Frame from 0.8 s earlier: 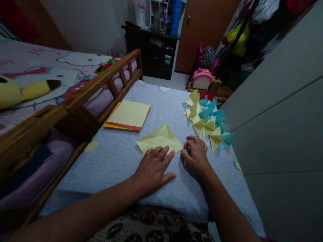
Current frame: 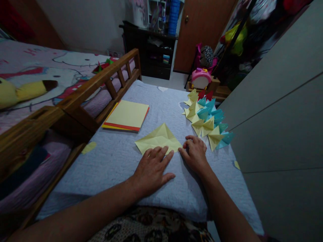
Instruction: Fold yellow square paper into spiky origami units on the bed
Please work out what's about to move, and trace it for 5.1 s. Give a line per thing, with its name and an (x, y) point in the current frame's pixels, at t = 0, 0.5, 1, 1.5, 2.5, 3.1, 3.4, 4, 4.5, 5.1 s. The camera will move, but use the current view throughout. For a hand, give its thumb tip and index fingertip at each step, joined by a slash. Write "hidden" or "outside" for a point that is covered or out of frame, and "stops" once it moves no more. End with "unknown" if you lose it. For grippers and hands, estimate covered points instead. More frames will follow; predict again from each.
left hand: (173, 174)/(173, 153) (173, 173)/(173, 153) (172, 175)/(175, 155) (172, 173)/(174, 154) (172, 173)/(173, 153) (168, 174)/(168, 154) (152, 178)/(154, 159) (144, 176)/(148, 162) (139, 168)/(145, 158) (140, 147)/(147, 145)
right hand: (181, 148)/(183, 148) (183, 149)/(182, 149) (183, 147)/(182, 149) (183, 148)/(182, 149) (191, 144)/(189, 144) (176, 159)/(170, 159) (170, 162)/(164, 156) (171, 167)/(169, 154) (183, 156)/(182, 150) (170, 151)/(165, 151)

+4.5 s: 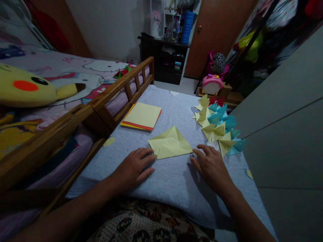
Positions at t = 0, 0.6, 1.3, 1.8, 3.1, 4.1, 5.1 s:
left hand: (150, 165)/(156, 156) (152, 146)/(159, 144) (161, 153)/(160, 156) (174, 173)/(171, 175) (169, 168)/(168, 170) (165, 153)/(164, 154) (162, 149)/(163, 144)
right hand: (192, 158)/(191, 152) (180, 152)/(174, 152) (188, 159)/(182, 160) (195, 156)/(190, 156) (191, 157)/(186, 154) (189, 157)/(186, 158) (190, 157)/(189, 160)

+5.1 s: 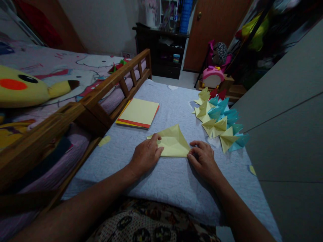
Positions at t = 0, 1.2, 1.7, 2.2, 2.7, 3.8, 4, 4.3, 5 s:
left hand: (160, 147)/(161, 141) (161, 148)/(162, 141) (161, 147)/(162, 139) (161, 147)/(163, 139) (162, 148)/(166, 146) (173, 171)/(175, 155) (177, 174)/(177, 156) (180, 183)/(182, 157) (179, 182)/(181, 156)
right hand: (190, 154)/(189, 157) (192, 152)/(192, 154) (192, 152)/(192, 154) (192, 152)/(191, 154) (192, 152)/(191, 154) (192, 152)/(191, 154) (192, 152)/(192, 154) (193, 152)/(192, 154) (200, 154)/(195, 152)

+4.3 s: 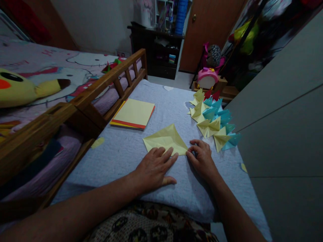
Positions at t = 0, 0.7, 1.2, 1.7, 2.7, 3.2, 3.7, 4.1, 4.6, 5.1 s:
right hand: (189, 152)/(188, 154) (195, 154)/(191, 152) (181, 172)/(175, 158) (181, 175)/(179, 158) (190, 151)/(187, 153) (190, 151)/(187, 153) (189, 151)/(187, 153) (187, 152)/(188, 154) (192, 150)/(190, 150) (185, 157)/(180, 157)

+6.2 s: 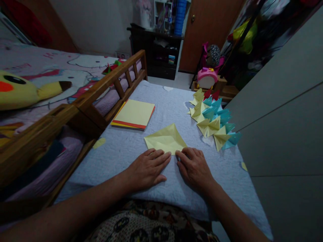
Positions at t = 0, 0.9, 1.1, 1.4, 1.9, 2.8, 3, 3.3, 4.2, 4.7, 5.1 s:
left hand: (166, 178)/(171, 161) (162, 170)/(168, 154) (162, 169)/(168, 153) (163, 171)/(169, 155) (163, 173)/(168, 155) (166, 173)/(172, 154) (166, 173)/(171, 154) (167, 174)/(171, 154) (166, 164)/(167, 147) (156, 144)/(160, 134) (156, 145)/(160, 134)
right hand: (179, 162)/(175, 155) (174, 167)/(170, 156) (174, 168)/(170, 155) (174, 168)/(170, 154) (175, 167)/(172, 153) (173, 170)/(171, 152) stops

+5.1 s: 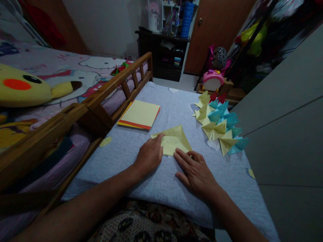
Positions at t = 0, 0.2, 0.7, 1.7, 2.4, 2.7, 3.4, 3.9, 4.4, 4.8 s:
left hand: (160, 146)/(164, 135) (160, 146)/(164, 135) (160, 146)/(167, 137) (154, 160)/(156, 158) (154, 162)/(161, 157) (154, 161)/(161, 158) (162, 155)/(160, 146) (162, 156)/(162, 145) (159, 153)/(166, 152) (164, 152)/(169, 152)
right hand: (177, 172)/(173, 154) (177, 172)/(173, 154) (176, 173)/(173, 155) (165, 178)/(166, 155) (189, 172)/(188, 158) (197, 173)/(194, 159) (191, 154)/(189, 139) (193, 147)/(194, 147) (197, 144)/(199, 143) (193, 145)/(190, 145)

